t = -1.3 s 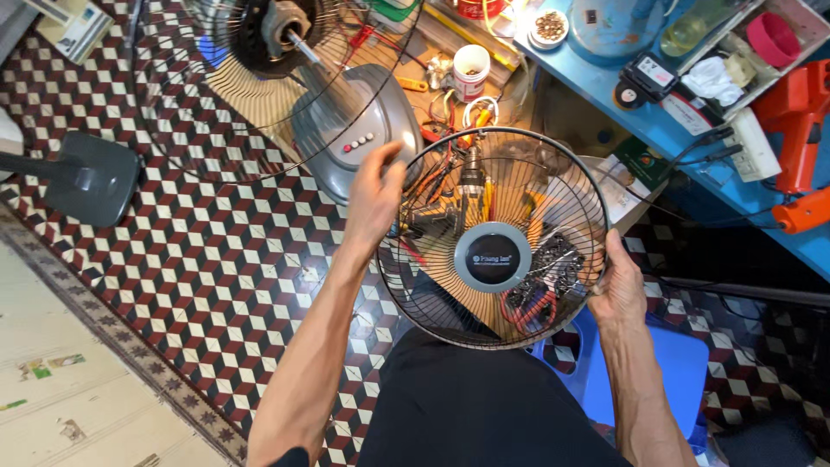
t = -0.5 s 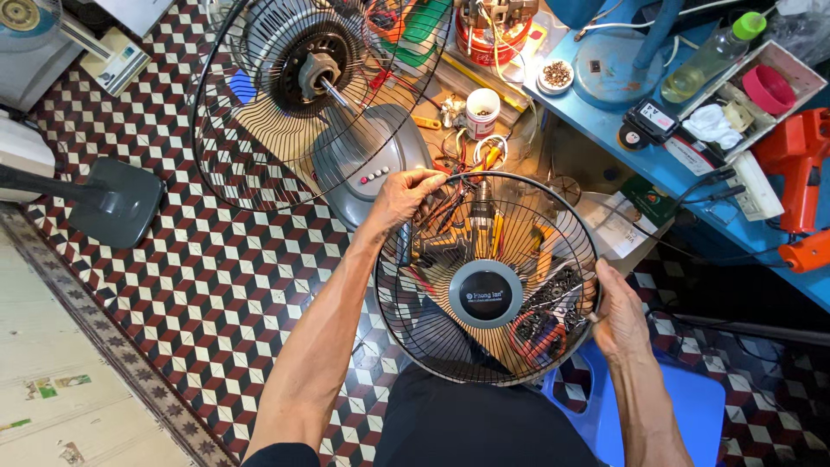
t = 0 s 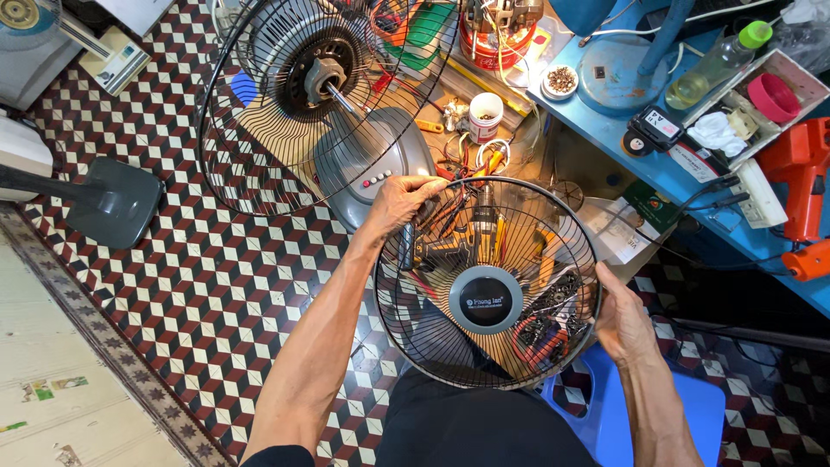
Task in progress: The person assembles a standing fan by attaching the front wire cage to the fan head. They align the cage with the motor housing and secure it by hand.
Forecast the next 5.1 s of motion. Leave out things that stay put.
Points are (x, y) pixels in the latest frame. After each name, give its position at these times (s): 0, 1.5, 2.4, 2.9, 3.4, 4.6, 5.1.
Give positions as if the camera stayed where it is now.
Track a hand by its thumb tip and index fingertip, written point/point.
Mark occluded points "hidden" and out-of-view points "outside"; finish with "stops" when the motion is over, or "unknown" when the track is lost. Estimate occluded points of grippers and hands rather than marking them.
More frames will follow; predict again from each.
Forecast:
round black wire front fan cage with logo hub: (485, 298) (469, 299) (466, 302) (467, 306) (467, 305) (464, 313) (464, 317)
left hand: (440, 185)/(444, 183) (417, 191)/(422, 194) (424, 190)/(427, 190) (423, 190)/(425, 192) (421, 192)/(421, 196) (422, 201)/(427, 200) (430, 201)/(435, 199)
right hand: (603, 271)/(588, 263) (574, 245)/(572, 240) (568, 247)/(559, 242) (564, 246)/(552, 239) (563, 246)/(551, 240) (485, 197)/(486, 196) (491, 199)/(493, 200)

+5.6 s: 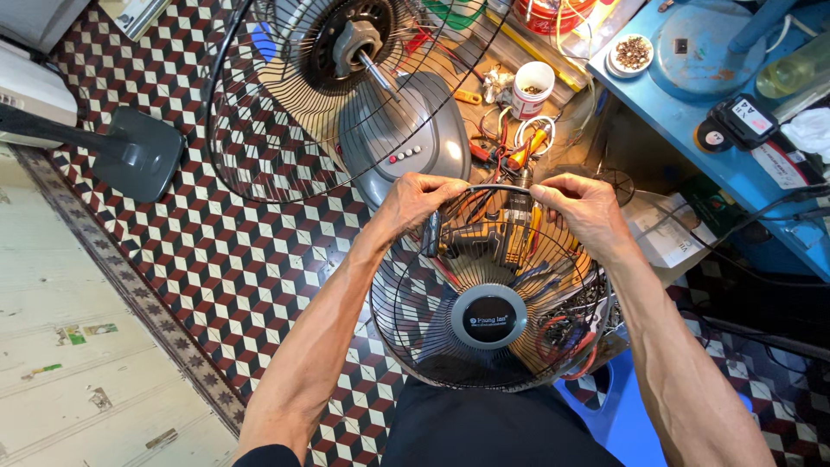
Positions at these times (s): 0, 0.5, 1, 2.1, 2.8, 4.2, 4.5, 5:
round black wire front fan cage with logo hub: (489, 315) (489, 309) (476, 319) (557, 298) (539, 235) (553, 269) (555, 264) (547, 269)
left hand: (460, 187)/(463, 185) (455, 188)/(458, 187) (439, 195)/(448, 197) (537, 428)/(536, 414) (457, 317)/(455, 298) (481, 198)/(477, 190) (474, 203)/(461, 187) (520, 180)/(499, 165)
right hand: (536, 191)/(533, 190) (574, 221)/(563, 224) (590, 271)/(573, 268) (685, 252)/(667, 246) (661, 255)/(657, 233) (680, 239)/(668, 220) (678, 226)/(665, 204) (662, 211)/(640, 193)

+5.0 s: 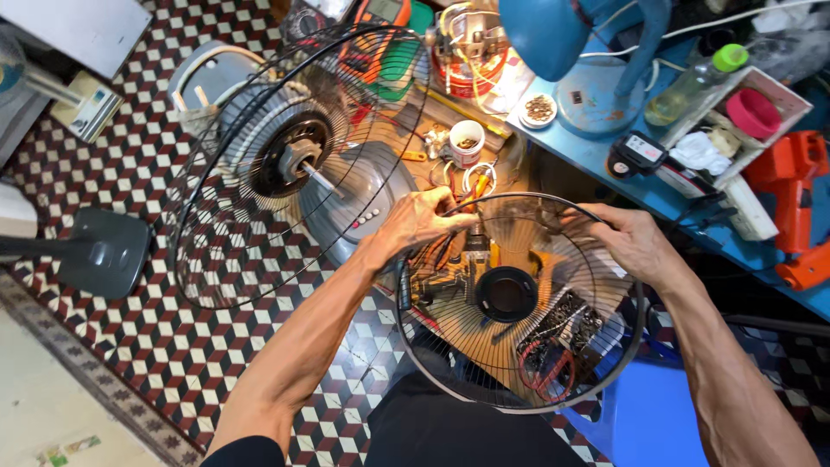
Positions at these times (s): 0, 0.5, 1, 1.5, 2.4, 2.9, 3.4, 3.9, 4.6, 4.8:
round black wire front fan cage with logo hub: (507, 294) (502, 277) (509, 293) (503, 295) (495, 291) (529, 300) (528, 297) (514, 309) stops
left hand: (467, 221)/(447, 210) (420, 234)/(420, 249) (413, 265)/(409, 276) (413, 253)/(407, 267) (412, 257)/(405, 263) (431, 280)/(438, 283) (429, 277)/(424, 276) (425, 257)/(428, 268) (416, 281)/(424, 292) (415, 273)/(424, 285)
right hand: (589, 227)/(569, 215) (602, 266)/(595, 248) (608, 284)/(599, 276) (598, 262)/(592, 261) (590, 256)/(583, 253) (626, 265)/(620, 249) (624, 275)/(616, 261) (610, 283)/(599, 279) (593, 272)/(583, 265) (593, 268)/(583, 263)

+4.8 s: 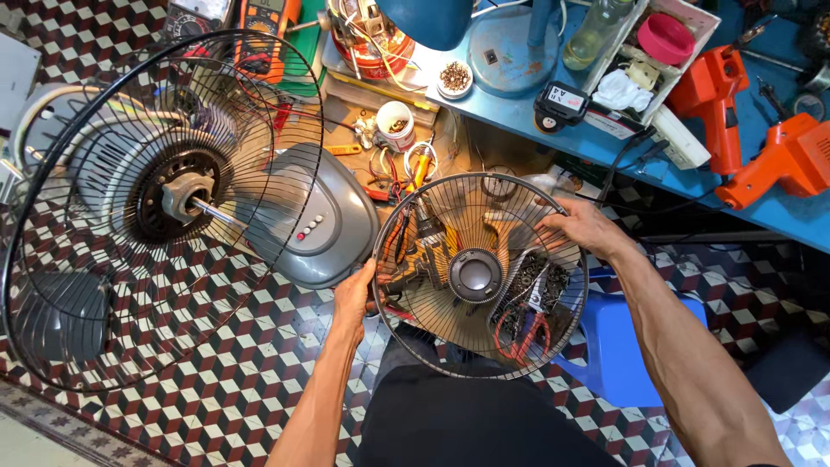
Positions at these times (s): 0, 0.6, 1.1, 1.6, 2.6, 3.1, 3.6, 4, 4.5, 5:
round black wire front fan cage with logo hub: (475, 275) (458, 256) (454, 246) (456, 245) (467, 256) (464, 258) stops
left hand: (370, 261)/(384, 269) (357, 254)/(358, 235) (358, 254)/(352, 233) (350, 247)/(354, 234) (349, 253)/(358, 249) (346, 259)/(362, 260) (343, 260)/(357, 259) (339, 259)/(354, 263) stops
right hand: (540, 217)/(532, 214) (548, 203)/(534, 194) (569, 186)/(565, 186) (569, 184)/(565, 182) (554, 191)/(557, 187) (553, 193)/(555, 188) (551, 195)/(554, 190) (548, 194)/(551, 188) stops

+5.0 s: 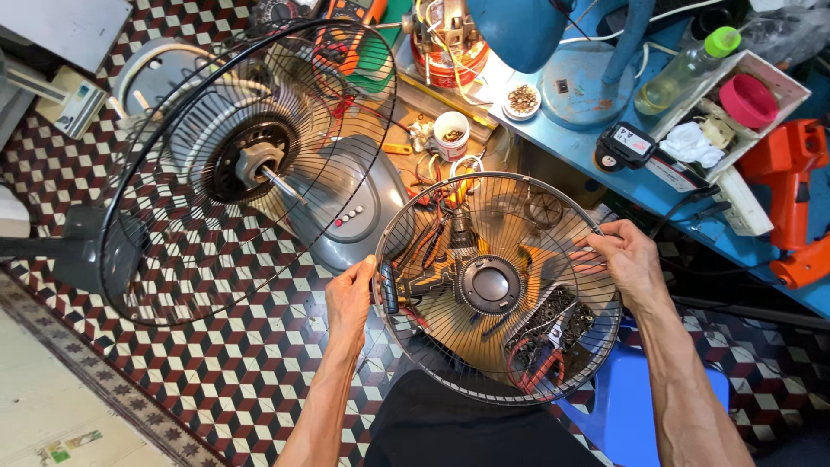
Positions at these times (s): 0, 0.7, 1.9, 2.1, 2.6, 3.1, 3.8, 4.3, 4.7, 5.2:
round black wire front fan cage with logo hub: (490, 284) (480, 284) (470, 274) (466, 274) (463, 271) (455, 253) (481, 240) (480, 234) (481, 236) (484, 242)
left hand: (370, 258)/(382, 261) (363, 261)/(374, 262) (363, 287)/(368, 278) (361, 292)/(368, 285) (359, 303)/(363, 291) (397, 340)/(400, 328) (394, 347)/(401, 324) (430, 338)/(420, 318) (443, 328)/(433, 315) (408, 294)/(413, 299)
right hand: (592, 235)/(594, 230) (582, 233)/(585, 230) (562, 218)/(570, 211) (553, 212)/(561, 207) (548, 201)/(555, 195) (554, 215)/(556, 212) (636, 250)/(650, 252) (612, 244)/(621, 243) (603, 245)/(612, 244) (592, 241)/(600, 241)

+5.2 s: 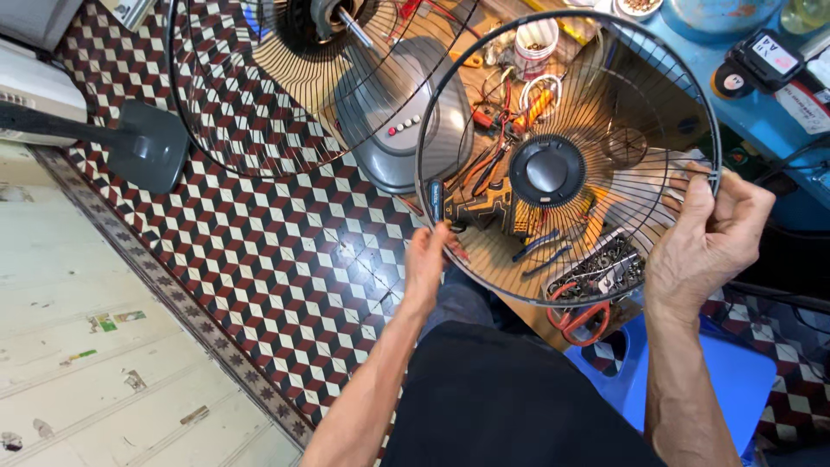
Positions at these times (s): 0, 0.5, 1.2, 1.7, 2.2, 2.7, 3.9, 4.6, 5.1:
round black wire front fan cage with logo hub: (547, 170) (526, 197) (532, 241) (528, 225) (517, 228) (527, 229) (560, 233) (502, 200) (536, 172)
left hand: (443, 224)/(448, 232) (425, 232)/(423, 229) (457, 167)/(465, 164) (444, 168)/(449, 151) (427, 193)/(429, 176) (440, 194)/(441, 173) (526, 181)/(515, 136) (413, 247)/(418, 244) (442, 213)/(436, 204)
right hand: (702, 175)/(714, 175) (647, 130)/(661, 123) (626, 133)/(626, 129) (667, 212)/(656, 216) (633, 270)/(631, 262) (654, 223)/(651, 214) (600, 146)/(589, 136) (555, 249)/(564, 234) (665, 176)/(671, 146)

